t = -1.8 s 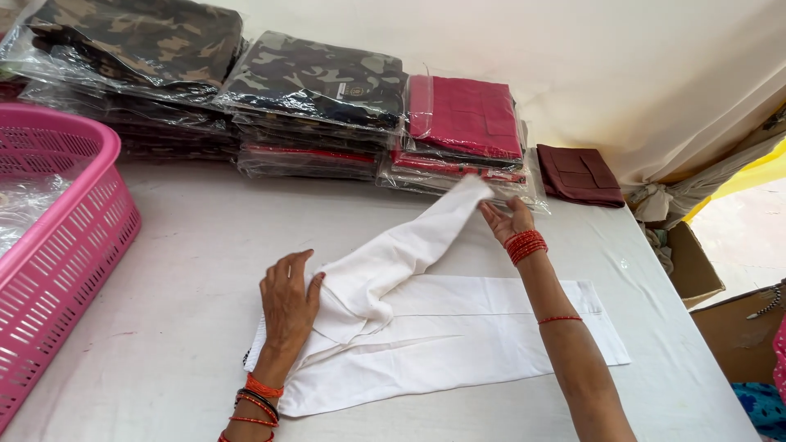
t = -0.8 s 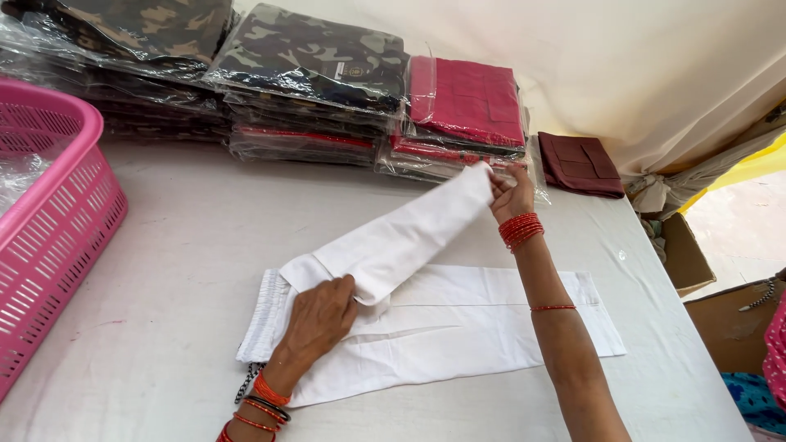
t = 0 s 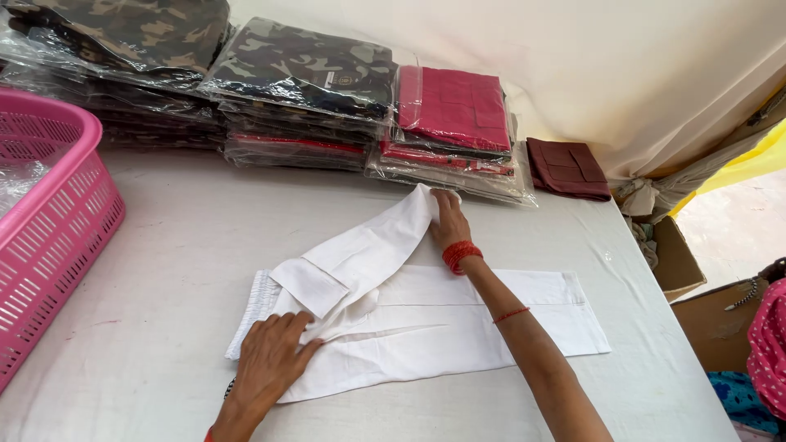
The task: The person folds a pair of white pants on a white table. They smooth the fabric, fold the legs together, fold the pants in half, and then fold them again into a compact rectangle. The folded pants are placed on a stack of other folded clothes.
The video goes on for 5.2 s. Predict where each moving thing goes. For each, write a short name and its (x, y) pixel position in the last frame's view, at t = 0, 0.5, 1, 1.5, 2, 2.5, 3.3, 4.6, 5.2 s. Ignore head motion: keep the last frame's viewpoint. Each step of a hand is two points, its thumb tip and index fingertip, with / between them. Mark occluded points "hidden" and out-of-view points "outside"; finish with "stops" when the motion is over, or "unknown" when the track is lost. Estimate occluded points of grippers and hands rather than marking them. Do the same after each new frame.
white pants: (403, 313) (403, 308) (406, 308) (414, 314) (418, 319) (418, 320) (412, 327) (423, 323) (422, 325)
left hand: (321, 341)/(310, 321) (288, 345)/(282, 337) (274, 367)/(284, 353) (272, 382)/(292, 366) (298, 291)/(297, 277) (314, 274)/(308, 270) (322, 279)/(336, 259) (398, 256)/(399, 254) (411, 265)/(409, 263)
right hand: (428, 227)/(436, 190) (529, 186)/(531, 172) (583, 308)/(577, 300) (608, 332)/(599, 323) (576, 279)/(579, 271) (556, 275)/(571, 271) (551, 274)/(560, 258) (495, 323)/(494, 290) (496, 329)/(494, 296)

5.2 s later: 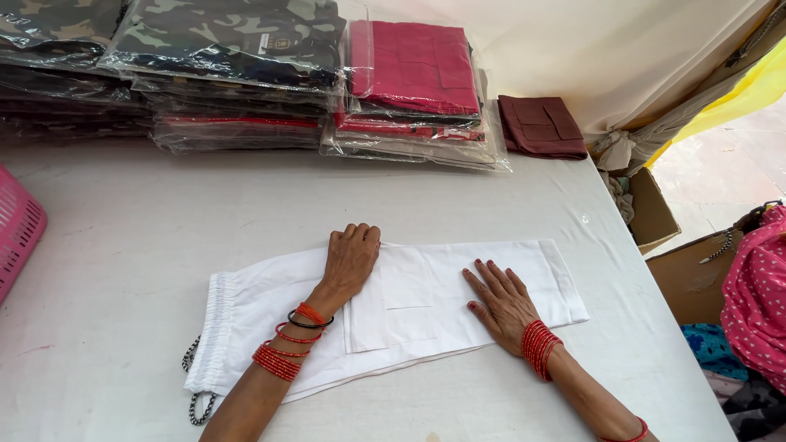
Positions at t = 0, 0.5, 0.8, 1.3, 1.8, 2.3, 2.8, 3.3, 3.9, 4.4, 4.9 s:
left hand: (377, 246)/(375, 244) (382, 249)/(383, 245) (384, 251)/(382, 250) (389, 259)/(388, 254) (390, 266)/(388, 264) (409, 259)/(403, 257) (407, 256)/(401, 255) (409, 248)/(406, 240) (408, 245)/(403, 241) (405, 246)/(403, 241) (399, 245)/(391, 242)
right hand: (469, 305)/(466, 271) (452, 265)/(449, 247) (442, 260)/(440, 259) (445, 259)/(440, 247) (447, 263)/(448, 259) (445, 265)/(446, 260) (447, 264)/(448, 260) (444, 262)/(445, 255) (441, 272)/(430, 259) (447, 276)/(432, 262) (446, 276)/(440, 246)

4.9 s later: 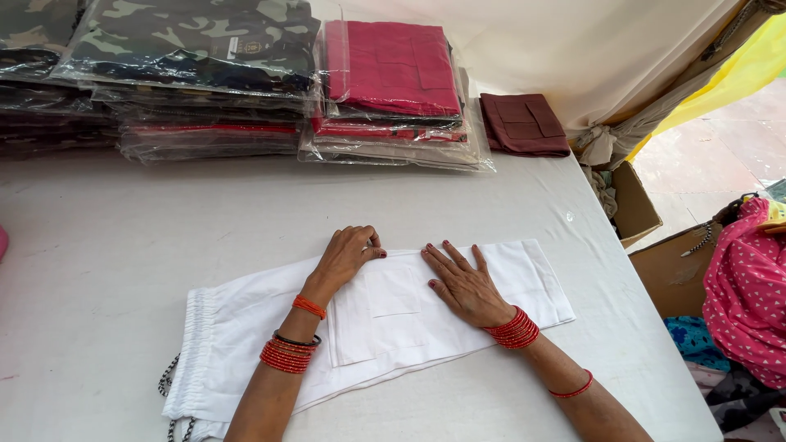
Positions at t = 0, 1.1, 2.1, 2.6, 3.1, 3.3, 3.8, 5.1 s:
left hand: (384, 254)/(375, 250) (405, 285)/(398, 254) (303, 297)/(281, 262) (377, 391)/(378, 346) (342, 399)/(338, 357) (347, 320)/(348, 283) (348, 284)/(353, 255) (331, 347)/(316, 300)
right hand: (433, 284)/(425, 253) (414, 283)/(411, 249) (513, 266)/(533, 234) (489, 318)/(499, 276) (481, 302)/(497, 257) (384, 336)/(371, 286) (390, 404)/(356, 374) (464, 254)/(469, 223)

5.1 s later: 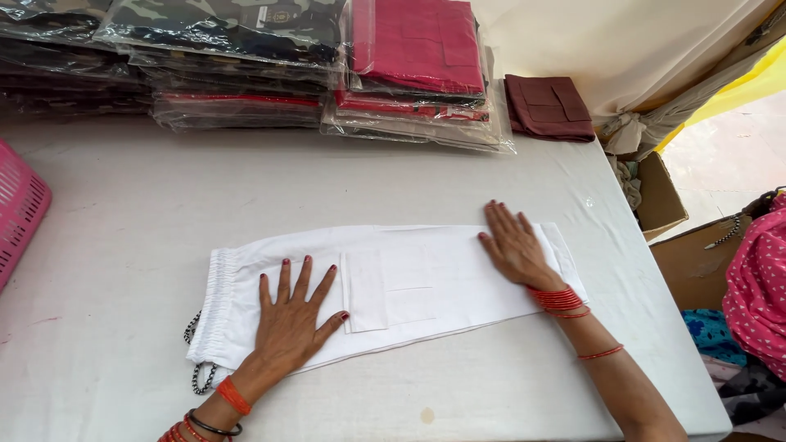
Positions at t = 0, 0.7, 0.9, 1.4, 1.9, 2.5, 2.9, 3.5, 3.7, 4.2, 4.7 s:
white pants: (387, 289) (382, 284) (386, 273) (373, 282) (387, 274) (403, 262) (398, 260) (398, 265) (400, 263) (392, 270) (391, 264)
left hand: (347, 317)/(334, 270) (220, 373)/(245, 344) (216, 319)/(227, 301) (117, 247)/(114, 238) (226, 222)/(232, 204) (274, 222)/(280, 176) (324, 297)/(313, 255) (294, 320)/(282, 313) (329, 237)/(321, 237) (298, 243)/(279, 209) (329, 233)/(307, 199)
right hand: (482, 236)/(488, 205) (518, 309)/(532, 257) (486, 331)/(491, 276) (598, 277)/(596, 266) (555, 237)/(560, 245) (552, 234)/(571, 209) (497, 254)/(509, 218) (526, 259)/(552, 221) (455, 250)/(472, 210) (475, 228)/(488, 200) (471, 235)/(490, 199)

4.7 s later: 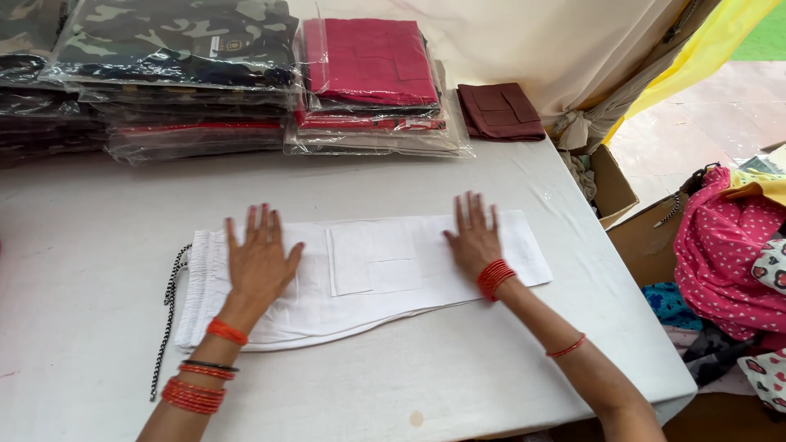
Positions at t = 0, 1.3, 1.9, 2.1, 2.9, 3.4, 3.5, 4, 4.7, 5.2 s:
white pants: (368, 273) (370, 277) (370, 280) (370, 278) (365, 274) (364, 276) (364, 277) (357, 279) (333, 281) (311, 287)
left hand: (303, 248)/(278, 217) (353, 252)/(355, 224) (267, 249)/(257, 224) (269, 245)/(255, 216) (381, 281)/(371, 247) (367, 269)/(362, 241) (365, 268)/(360, 241) (354, 263)/(351, 240) (309, 237)/(320, 230) (265, 229)/(275, 218)
right hand: (444, 235)/(457, 198) (396, 246)/(399, 212) (524, 227)/(548, 209) (533, 242)/(557, 223) (518, 241)/(541, 229) (509, 249)/(538, 247) (511, 249)/(535, 249) (502, 221)/(508, 211) (414, 213)/(411, 200) (408, 230)/(407, 220)

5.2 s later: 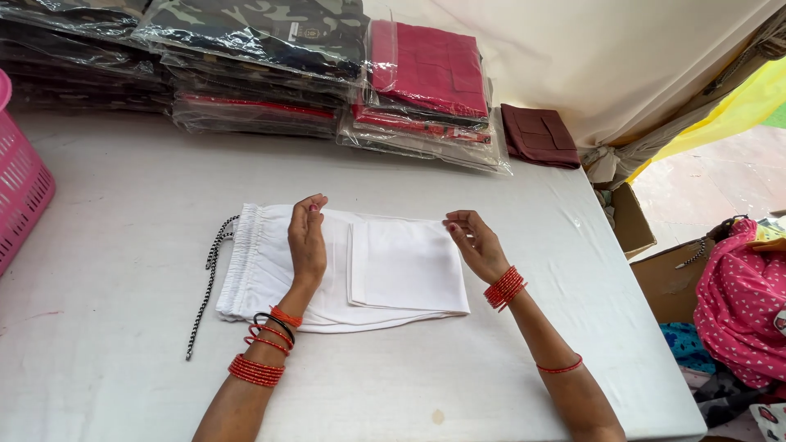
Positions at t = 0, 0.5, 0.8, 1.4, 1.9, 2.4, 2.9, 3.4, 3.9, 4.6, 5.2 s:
white pants: (348, 270) (349, 265) (347, 267) (350, 270) (351, 275) (346, 272) (346, 269) (375, 267) (391, 283) (399, 293) (395, 290)
left hand: (315, 207)/(323, 199) (417, 284)/(392, 241) (399, 269)/(368, 239) (373, 254)/(357, 229) (414, 257)/(402, 224) (354, 266)/(339, 235) (367, 245)/(355, 223) (375, 243)/(374, 225) (401, 292)/(426, 282) (381, 300)/(380, 281) (370, 263)/(366, 235)
right hand: (450, 230)/(447, 220) (429, 259)/(435, 227) (451, 257)/(461, 226) (458, 255)/(468, 228) (416, 260)/(425, 226) (431, 278)/(449, 239) (448, 266)/(468, 233) (478, 255)/(486, 221) (405, 243)/(408, 212) (458, 236)/(454, 211) (446, 261)/(446, 244)

